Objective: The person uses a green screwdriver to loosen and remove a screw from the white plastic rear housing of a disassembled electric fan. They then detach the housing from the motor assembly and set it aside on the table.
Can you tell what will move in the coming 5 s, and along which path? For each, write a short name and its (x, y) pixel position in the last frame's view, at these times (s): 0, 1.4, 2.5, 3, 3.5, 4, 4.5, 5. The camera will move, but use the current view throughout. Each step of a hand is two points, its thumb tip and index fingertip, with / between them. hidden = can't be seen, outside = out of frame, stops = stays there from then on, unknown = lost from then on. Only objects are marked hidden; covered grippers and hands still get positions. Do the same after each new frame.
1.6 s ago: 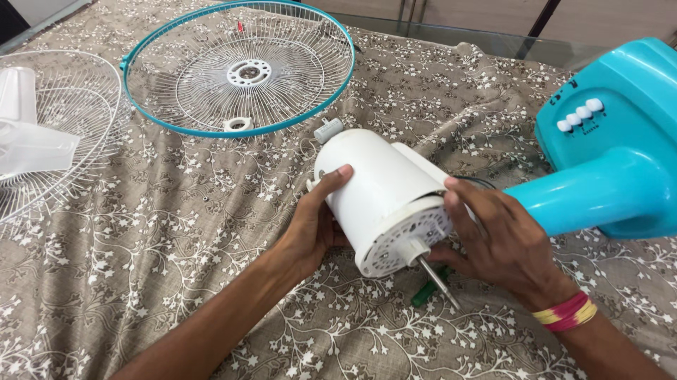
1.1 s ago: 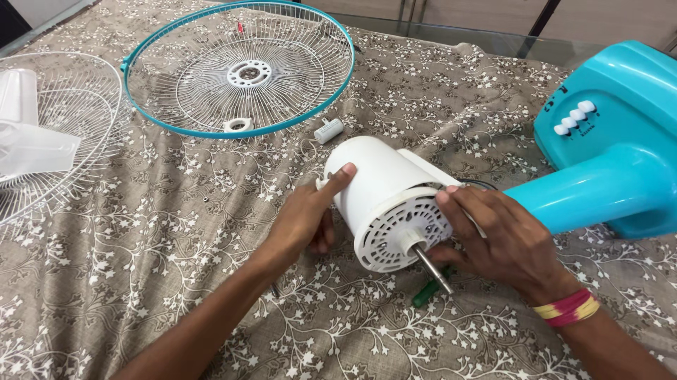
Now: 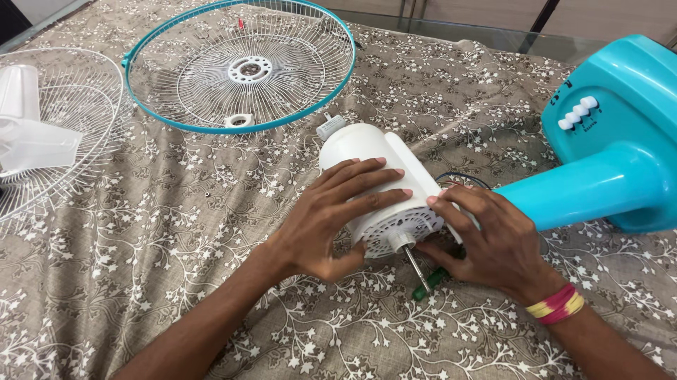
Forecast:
teal fan stand with motor: (571, 190) (558, 197) stops
right hand: (418, 246)/(434, 201) (379, 253)/(385, 241) (377, 252)/(385, 236) stops

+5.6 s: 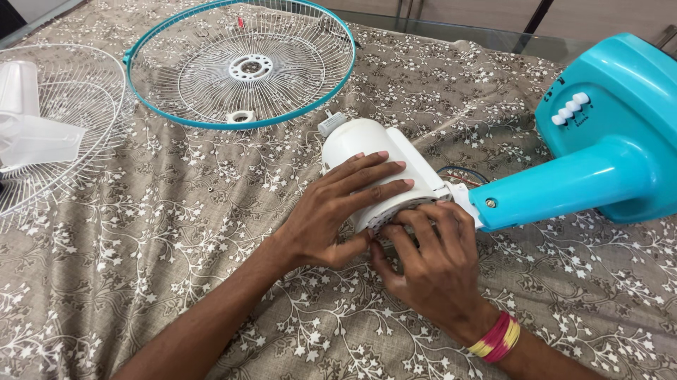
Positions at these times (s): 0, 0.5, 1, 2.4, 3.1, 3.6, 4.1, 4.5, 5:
white plastic motor housing: (377, 164) (379, 173) (377, 181) stops
left hand: (359, 242)/(408, 182) (361, 181)/(336, 125) (349, 180)/(333, 136) (326, 188)/(336, 138) stops
right hand: (376, 247)/(391, 229) (377, 245)/(386, 230) (383, 252)/(395, 240) (410, 249)/(411, 242) (419, 233)/(436, 206) (419, 236)/(422, 224) (419, 232)/(425, 224) stops

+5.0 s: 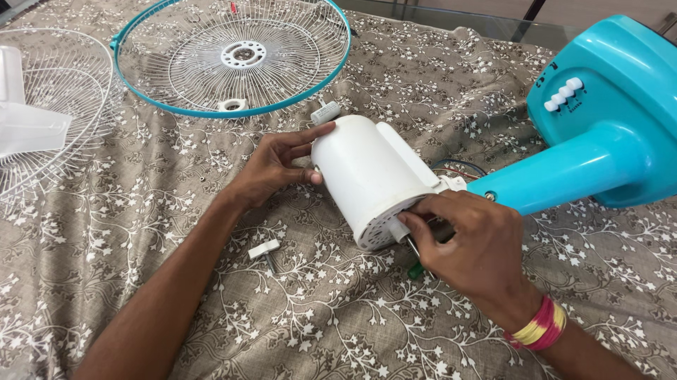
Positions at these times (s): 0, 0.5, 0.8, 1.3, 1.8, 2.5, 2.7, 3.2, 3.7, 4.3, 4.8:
white plastic motor housing: (371, 174) (373, 173) (374, 171) (374, 170) (372, 170) (371, 178) (377, 177) (390, 166) (395, 158) (387, 165) (387, 165)
teal fan stand with motor: (557, 173) (557, 173) (557, 173) (557, 173) (557, 173) (560, 174) (563, 172) (580, 170) (588, 166) (583, 165) (581, 167)
green screwdriver: (417, 271) (417, 271) (417, 271) (454, 305) (488, 335) (466, 352) (477, 355) (518, 368) (536, 359) (526, 358) (526, 359)
left hand: (320, 181)/(329, 127) (321, 181)/(331, 125) (327, 164)/(333, 122) (345, 160)/(330, 120) (342, 141)/(329, 128) (339, 151)/(330, 139) (335, 153)/(332, 129) (324, 170)/(340, 112) (335, 155)/(343, 110) (330, 160)/(335, 111) (329, 152)/(337, 115)
right hand: (407, 218)/(419, 216) (426, 223)/(433, 212) (440, 277)/(438, 247) (466, 291)/(440, 267) (411, 248)/(399, 281) (417, 239)/(423, 272) (426, 239)/(433, 271) (457, 231)/(466, 269) (472, 224)/(480, 261) (454, 226)/(466, 262) (455, 228)/(467, 265)

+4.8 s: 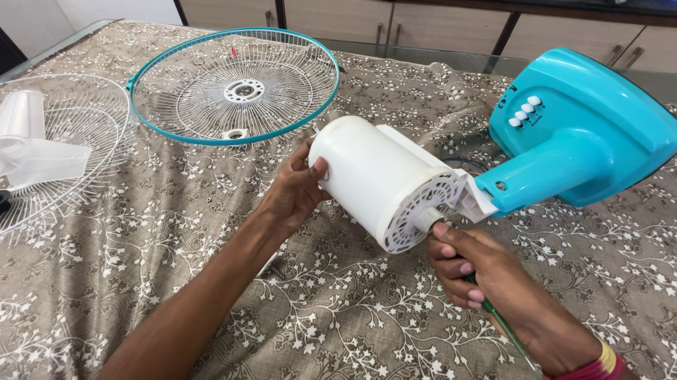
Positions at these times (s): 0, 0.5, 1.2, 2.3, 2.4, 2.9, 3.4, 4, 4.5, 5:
white plastic motor housing: (379, 177) (375, 185) (356, 195) (355, 206) (354, 203) (351, 191) (292, 158) (229, 181) stops
teal fan stand with motor: (541, 170) (539, 174) (526, 180) (513, 170) (512, 167) (517, 162) (516, 167) (506, 171) (502, 166) (506, 171)
green screwdriver: (493, 312) (491, 320) (470, 334) (470, 317) (467, 312) (488, 292) (475, 299) (454, 312) (455, 299) (465, 258)
left hand: (327, 165)/(333, 136) (324, 180)/(333, 136) (314, 194)/(340, 141) (303, 224)/(341, 154) (306, 220)/(340, 151) (304, 188)/(318, 159) (242, 139)/(252, 135) (175, 113)/(185, 111) (378, 213)/(398, 179) (368, 213)/(382, 174)
right hand: (440, 227)/(452, 259) (434, 232)/(452, 270) (419, 252)/(432, 284) (415, 243)/(428, 273) (416, 239)/(427, 269) (431, 214)/(443, 242) (421, 226)/(432, 255) (396, 239)/(412, 269) (385, 221)/(406, 256) (468, 255)/(438, 232)

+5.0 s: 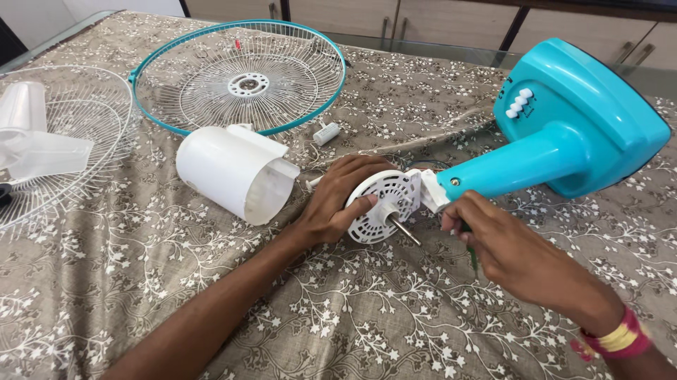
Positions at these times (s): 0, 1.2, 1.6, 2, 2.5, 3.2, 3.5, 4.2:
green screwdriver: (472, 251) (411, 218) (410, 219) (410, 224) (410, 222) (413, 222) (405, 222) (407, 226)
left hand: (374, 206)/(387, 167) (373, 203)/(382, 164) (374, 203)/(381, 163) (374, 206)/(382, 167) (371, 211)/(379, 167) (378, 189)/(348, 161) (377, 188)/(353, 176) (382, 193)/(354, 169)
right hand: (475, 248)/(444, 226) (426, 236)/(429, 225) (423, 239)/(425, 224) (411, 234)/(421, 218) (422, 234)/(435, 227) (426, 237)/(434, 223) (415, 234)/(424, 227) (414, 239)/(427, 235)

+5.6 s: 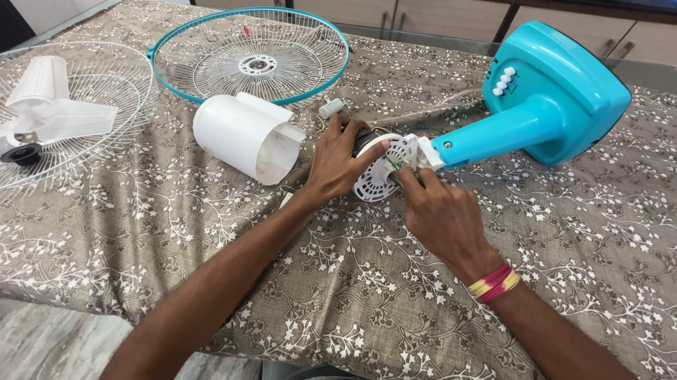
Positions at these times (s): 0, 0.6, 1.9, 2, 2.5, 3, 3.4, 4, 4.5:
green screwdriver: (397, 168) (403, 171) (401, 165) (400, 165) (400, 166) (399, 170) (406, 174) (417, 176) (411, 175)
right hand: (411, 187)/(407, 171) (411, 165)/(416, 179) (411, 179)/(412, 164) (407, 178)/(411, 166) (407, 171)/(410, 173) (406, 176)/(414, 175) (412, 180)/(414, 176) (414, 181)/(420, 170) (408, 180)/(415, 173)

